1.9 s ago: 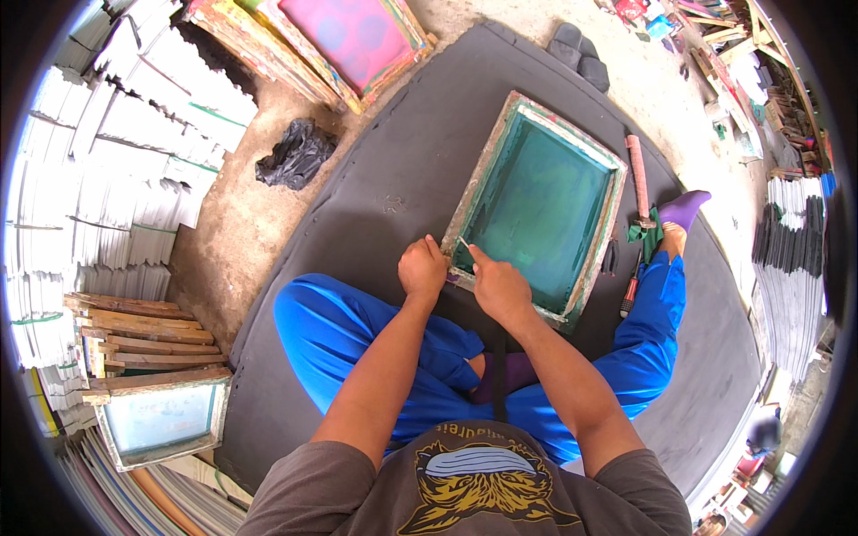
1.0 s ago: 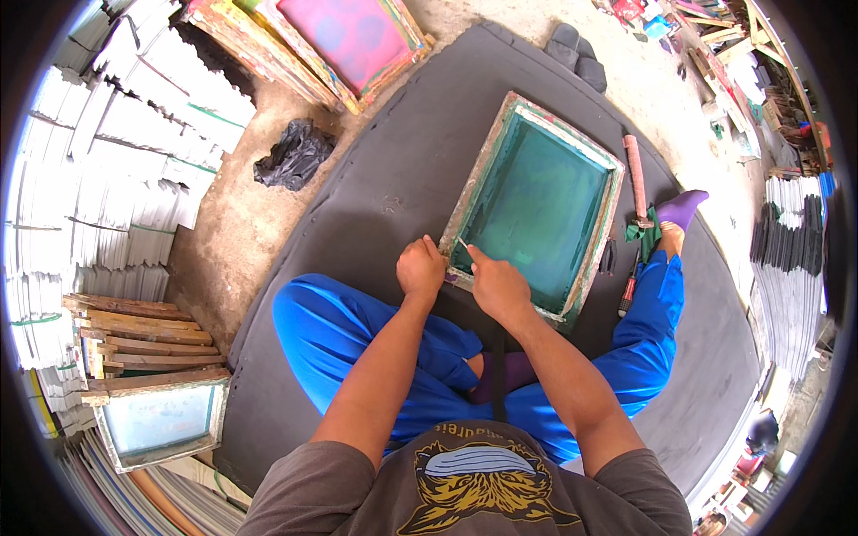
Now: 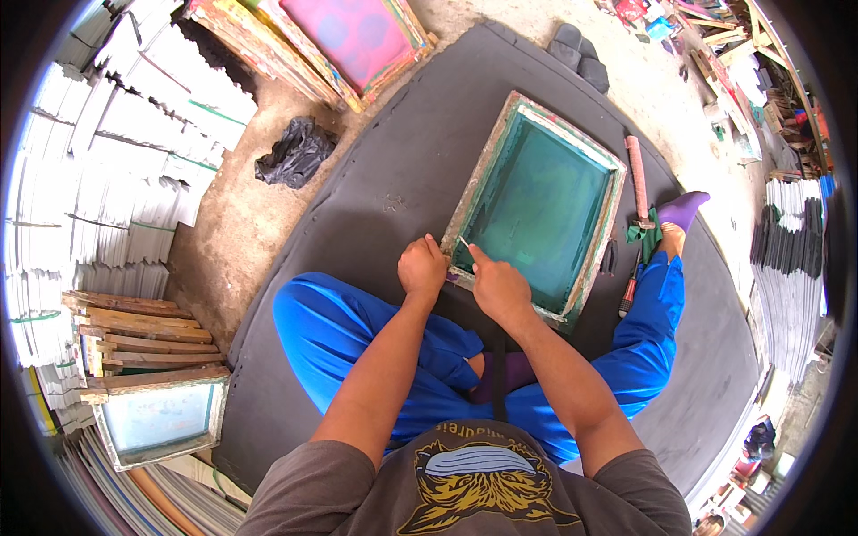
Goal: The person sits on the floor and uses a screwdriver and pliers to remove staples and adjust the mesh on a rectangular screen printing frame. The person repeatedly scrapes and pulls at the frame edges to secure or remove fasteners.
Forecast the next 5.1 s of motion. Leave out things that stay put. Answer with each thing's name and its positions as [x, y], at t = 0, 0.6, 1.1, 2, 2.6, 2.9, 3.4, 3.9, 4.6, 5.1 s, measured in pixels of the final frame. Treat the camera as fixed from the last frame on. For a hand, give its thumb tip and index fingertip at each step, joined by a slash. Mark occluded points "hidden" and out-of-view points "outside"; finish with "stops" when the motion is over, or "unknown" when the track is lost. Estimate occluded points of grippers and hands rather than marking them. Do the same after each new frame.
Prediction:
right hand: [478, 271]/[477, 247] [470, 263]/[469, 245] [475, 262]/[470, 237] [478, 262]/[472, 246] [482, 261]/[477, 244] [482, 262]/[478, 245] [478, 261]/[471, 231] [479, 258]/[474, 233] [475, 252]/[466, 236] [487, 253]/[480, 235]

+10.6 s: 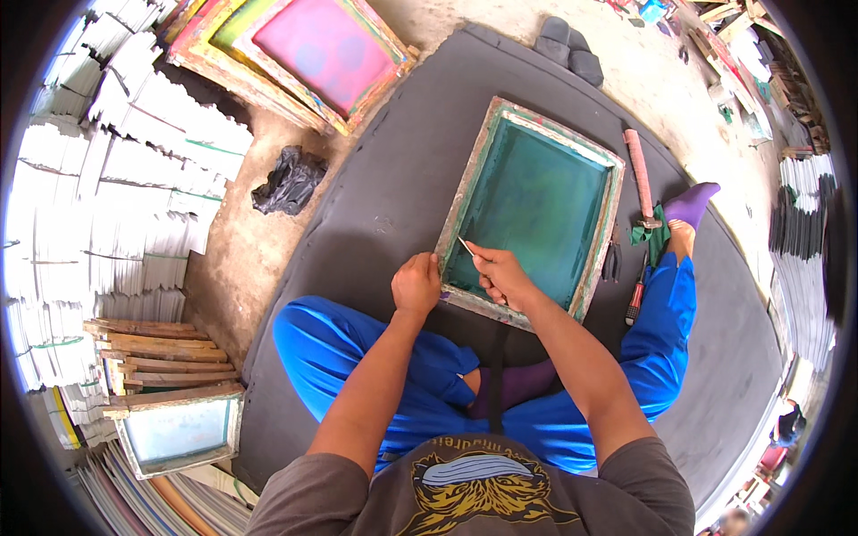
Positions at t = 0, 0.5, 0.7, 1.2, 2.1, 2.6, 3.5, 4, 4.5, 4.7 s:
screwdriver with red handle: [471, 251] [471, 244] [471, 244] [471, 234] [472, 229] [474, 230] [474, 231] [471, 230] [480, 218] [476, 222]
right hand: [476, 265]/[469, 249] [478, 256]/[469, 236] [479, 252]/[469, 238] [483, 251]/[478, 232] [482, 250]/[478, 231] [481, 249]/[476, 229] [481, 247]/[473, 225] [482, 242]/[473, 222] [490, 237]/[483, 219] [487, 240]/[481, 221]

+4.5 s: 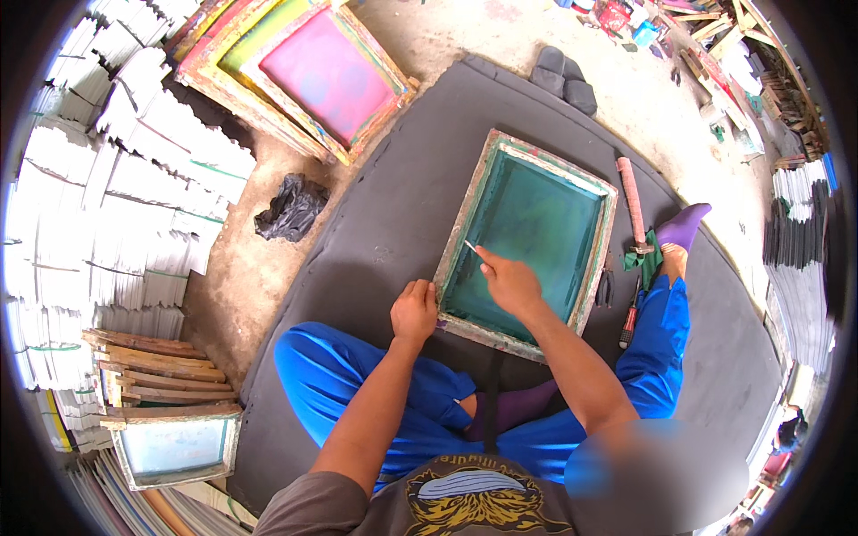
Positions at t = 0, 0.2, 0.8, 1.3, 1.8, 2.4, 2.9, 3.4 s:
screwdriver with red handle: [476, 249] [472, 252] [472, 254] [471, 253] [471, 258] [467, 254] [483, 260] [472, 273]
left hand: [432, 285]/[428, 290] [432, 285]/[429, 290] [432, 284]/[428, 291] [433, 286]/[429, 293] [431, 285]/[427, 292] [431, 287]/[426, 291] [451, 282]/[436, 263] [457, 291]/[432, 267]
right hand: [486, 267]/[479, 250] [482, 270]/[477, 252] [481, 271]/[477, 252] [479, 268]/[475, 252] [478, 268]/[473, 253] [476, 263]/[470, 245] [487, 280]/[487, 254] [484, 293]/[477, 275]

